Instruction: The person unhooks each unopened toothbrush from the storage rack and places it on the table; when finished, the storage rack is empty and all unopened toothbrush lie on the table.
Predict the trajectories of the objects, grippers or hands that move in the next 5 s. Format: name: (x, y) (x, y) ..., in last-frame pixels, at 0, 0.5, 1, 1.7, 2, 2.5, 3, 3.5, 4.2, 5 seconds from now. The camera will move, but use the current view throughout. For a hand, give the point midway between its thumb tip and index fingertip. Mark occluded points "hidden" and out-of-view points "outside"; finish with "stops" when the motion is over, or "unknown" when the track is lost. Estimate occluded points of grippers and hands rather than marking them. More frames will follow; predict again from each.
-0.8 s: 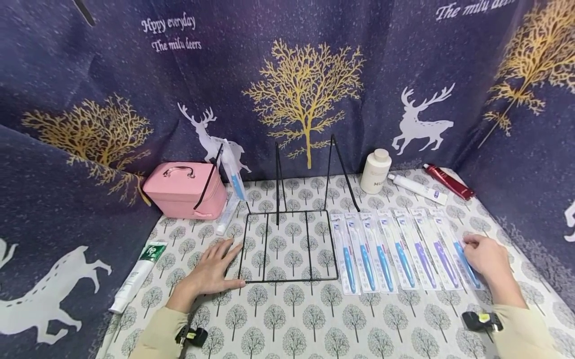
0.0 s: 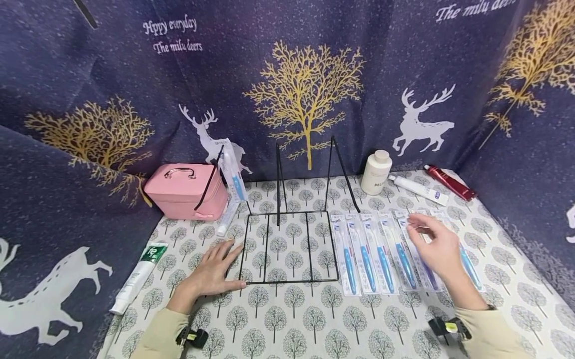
packaged blue toothbrush: (234, 174) (234, 174) (234, 174) (234, 174) (232, 170) (232, 170) (229, 170) (230, 174) (226, 199) (218, 230)
right hand: (410, 223) (340, 223) (279, 210) (246, 182) (240, 179) (236, 179) (234, 181) (237, 189) (234, 210) (228, 244)

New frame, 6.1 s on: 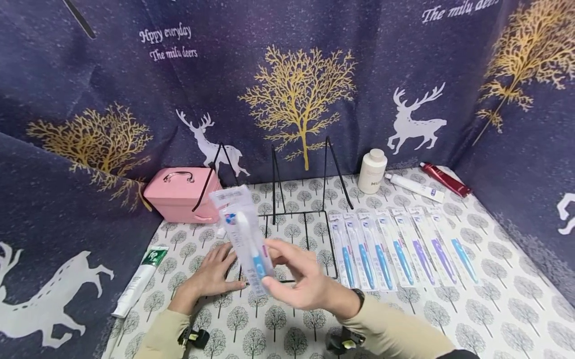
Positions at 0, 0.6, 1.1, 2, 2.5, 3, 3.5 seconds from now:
packaged blue toothbrush: (247, 238) (363, 209) (426, 204) (467, 229) (466, 246) (475, 247) (474, 248)
right hand: (261, 261) (374, 235) (438, 222) (479, 232) (472, 243) (484, 245) (486, 249)

